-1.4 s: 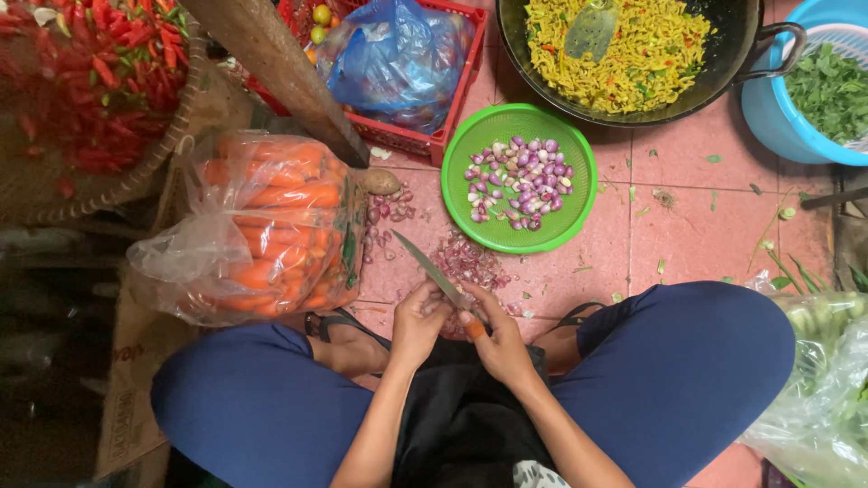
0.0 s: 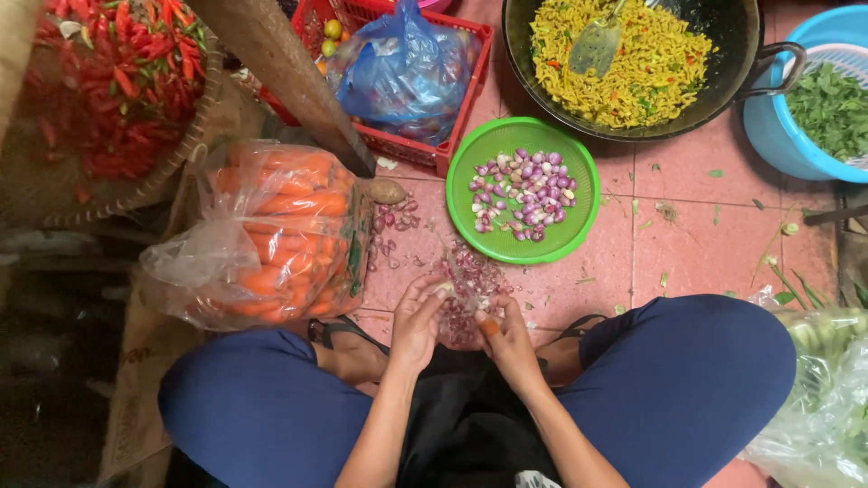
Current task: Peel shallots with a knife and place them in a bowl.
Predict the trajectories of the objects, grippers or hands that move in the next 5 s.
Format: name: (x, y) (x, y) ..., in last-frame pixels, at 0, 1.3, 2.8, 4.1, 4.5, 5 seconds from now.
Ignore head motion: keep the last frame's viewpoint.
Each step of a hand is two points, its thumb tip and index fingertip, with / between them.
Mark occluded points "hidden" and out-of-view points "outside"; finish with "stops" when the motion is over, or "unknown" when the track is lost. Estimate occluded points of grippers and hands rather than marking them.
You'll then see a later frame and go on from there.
kitchen knife with black handle: (464, 293) (453, 279) (459, 278) (476, 288) (484, 271) (476, 284)
left hand: (441, 293)/(440, 278) (456, 304)/(462, 292) (442, 293)/(440, 275) (458, 304)/(458, 290) (444, 291)/(451, 276) (438, 292)/(445, 270)
right hand: (481, 316)/(487, 304) (469, 318)/(471, 300) (479, 313)/(477, 305) (483, 307)/(474, 298) (497, 302)/(484, 301) (484, 314)/(484, 281)

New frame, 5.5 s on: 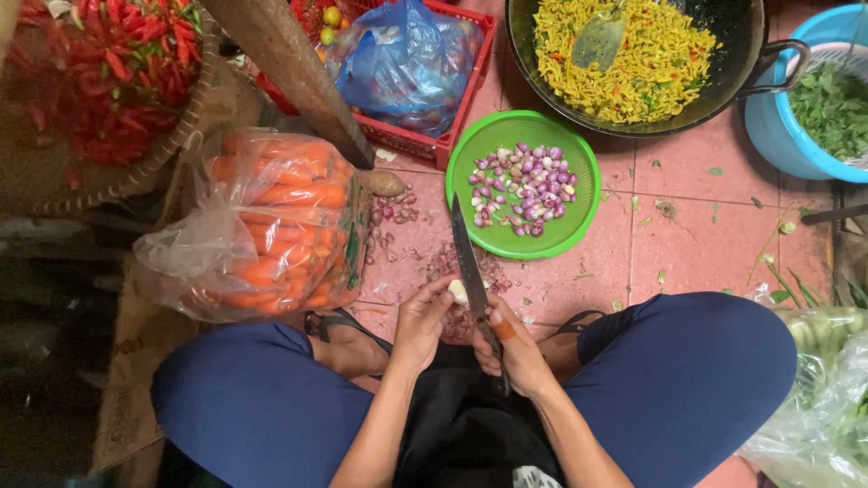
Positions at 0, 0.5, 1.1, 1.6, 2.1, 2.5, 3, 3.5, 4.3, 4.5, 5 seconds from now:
kitchen knife with black handle: (472, 279) (469, 281) (471, 279) (450, 281) (469, 272) (470, 271) (487, 262) (452, 280) (453, 277) (453, 278) (490, 271)
left hand: (449, 294)/(456, 278) (451, 296)/(458, 285) (464, 305)/(465, 288) (459, 304)/(457, 290) (457, 299)/(455, 279) (449, 289)/(452, 271) (450, 289)/(451, 270) (457, 298)/(459, 281) (453, 293)/(459, 276) (464, 300)/(465, 279) (449, 287)/(451, 268)
right hand: (495, 311)/(470, 295) (492, 312)/(475, 310) (493, 308)/(484, 316) (472, 320)/(472, 295) (491, 303)/(473, 297) (492, 303)/(477, 300) (500, 294)/(482, 291) (474, 316)/(483, 274) (473, 314)/(489, 270) (472, 313)/(473, 283) (499, 298)/(494, 276)

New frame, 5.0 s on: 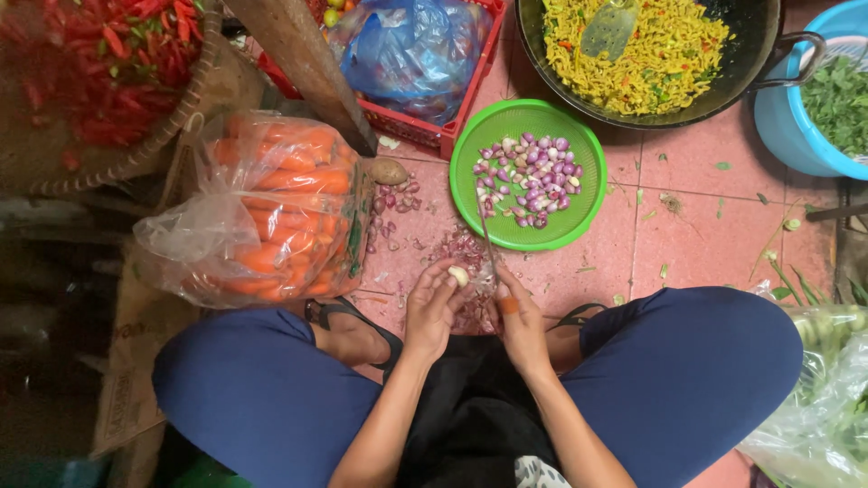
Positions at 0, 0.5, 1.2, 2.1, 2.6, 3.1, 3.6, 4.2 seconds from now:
kitchen knife with black handle: (492, 263) (458, 274) (552, 272) (536, 275) (487, 269) (519, 268) (451, 296) (449, 307)
pale garlic clove: (458, 275) (458, 285) (489, 230) (477, 159) stops
small purple shallot: hidden hidden hidden hidden (421, 257) (463, 306) (452, 303) (445, 319)
left hand: (452, 279)/(453, 260) (464, 295)/(463, 273) (486, 230)/(487, 221) (406, 279)/(405, 271) (430, 259)/(419, 252) (462, 322)/(458, 296) (451, 307)/(453, 284) (448, 310)/(456, 307)
right hand: (502, 290)/(496, 269) (480, 308)/(478, 277) (529, 296)/(512, 312) (516, 300)/(512, 294) (504, 292)/(494, 282) (528, 303)/(516, 274) (479, 331)/(482, 289) (477, 341)/(465, 302)

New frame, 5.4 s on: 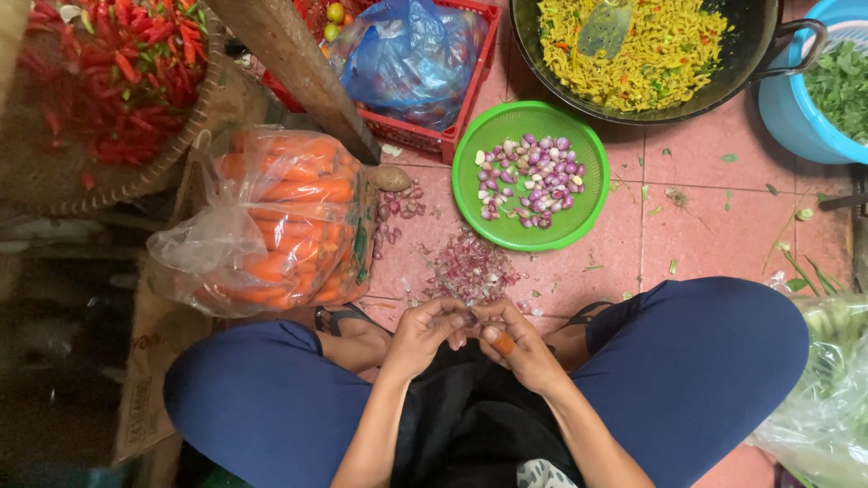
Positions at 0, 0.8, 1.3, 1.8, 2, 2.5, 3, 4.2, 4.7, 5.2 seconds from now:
kitchen knife with black handle: (472, 314) (505, 271) (460, 296) (451, 286) (463, 281) (463, 277) (503, 271) (490, 267) (468, 277) (445, 293)
small purple shallot: (464, 321) (467, 293) (464, 292) (455, 301) (459, 293) (461, 297) (464, 294) (465, 292) (461, 289) (458, 292)
left hand: (462, 317)/(467, 315) (473, 307)/(473, 281) (458, 302)/(461, 280) (460, 307)/(460, 287) (460, 303)/(458, 281) (463, 307)/(461, 285) (466, 305)/(461, 281) (460, 300)/(458, 280) (453, 295)/(452, 276) (448, 296)/(456, 277)
right hand: (489, 330)/(477, 316) (525, 289)/(507, 307) (481, 325)/(488, 280) (474, 318)/(472, 285) (485, 313)/(472, 289) (489, 315)/(480, 303) (515, 290)/(504, 275) (506, 298)/(486, 286) (489, 312)/(482, 279) (469, 325)/(477, 283)

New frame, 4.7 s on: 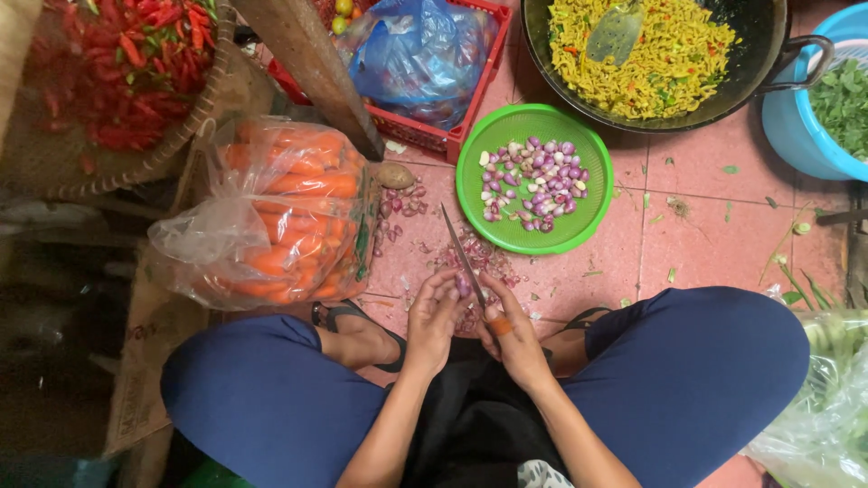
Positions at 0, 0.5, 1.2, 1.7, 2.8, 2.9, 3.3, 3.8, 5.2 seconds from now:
kitchen knife with black handle: (471, 274) (447, 289) (450, 292) (451, 288) (455, 277) (468, 269) (491, 268) (561, 301) (514, 305)
left hand: (455, 292)/(454, 273) (450, 293)/(457, 274) (456, 301)/(446, 270) (456, 298)/(457, 278) (464, 301)/(462, 286) (468, 303)/(465, 283) (452, 295)/(452, 276) (492, 256)/(483, 246) (416, 247)/(415, 244)
right hand: (490, 310)/(484, 277) (471, 322)/(479, 280) (474, 326)/(480, 282) (478, 327)/(477, 292) (483, 313)/(476, 290) (490, 307)/(478, 291) (507, 302)/(489, 284) (523, 324)/(520, 335) (491, 344)/(496, 322)

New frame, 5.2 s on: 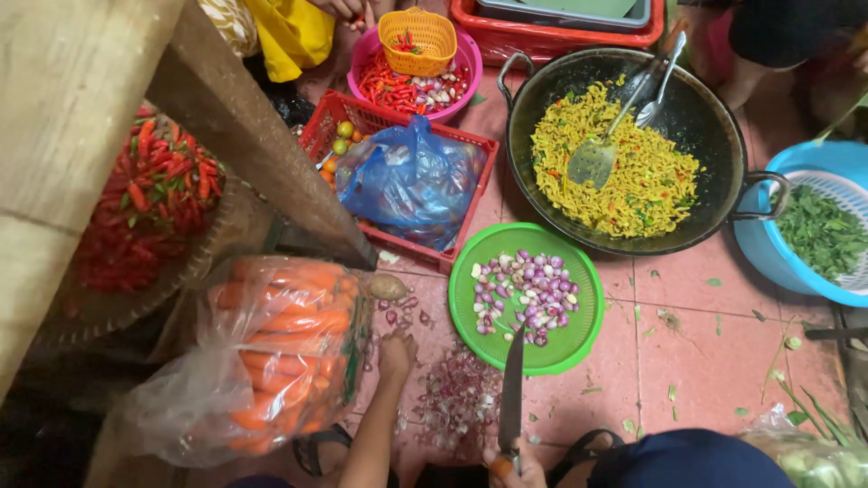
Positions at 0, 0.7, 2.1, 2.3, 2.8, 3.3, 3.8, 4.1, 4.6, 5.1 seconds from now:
kitchen knife with black handle: (511, 411) (496, 426) (473, 430) (472, 422) (483, 418) (486, 413) (481, 412) (483, 414) (467, 428) (482, 414)
small purple shallot: (403, 327) (426, 468) (456, 442) (455, 444) (458, 455) (462, 446) stops
left hand: (409, 339)/(408, 335) (423, 471)/(422, 446) (467, 452)/(455, 429) (466, 454)/(455, 432) (467, 462)/(459, 438) (473, 456)/(465, 434) (472, 451)/(465, 429) (451, 433)/(468, 431) (449, 435)/(461, 419) (454, 444)/(453, 426)
right hand: (490, 456)/(494, 430) (512, 467)/(496, 428) (476, 456)/(481, 424) (476, 453)/(481, 420) (475, 455)/(480, 433) (479, 452)/(482, 431) (480, 453)/(481, 426) (477, 451)/(478, 436) (472, 462)/(477, 436) (485, 441)/(494, 415)

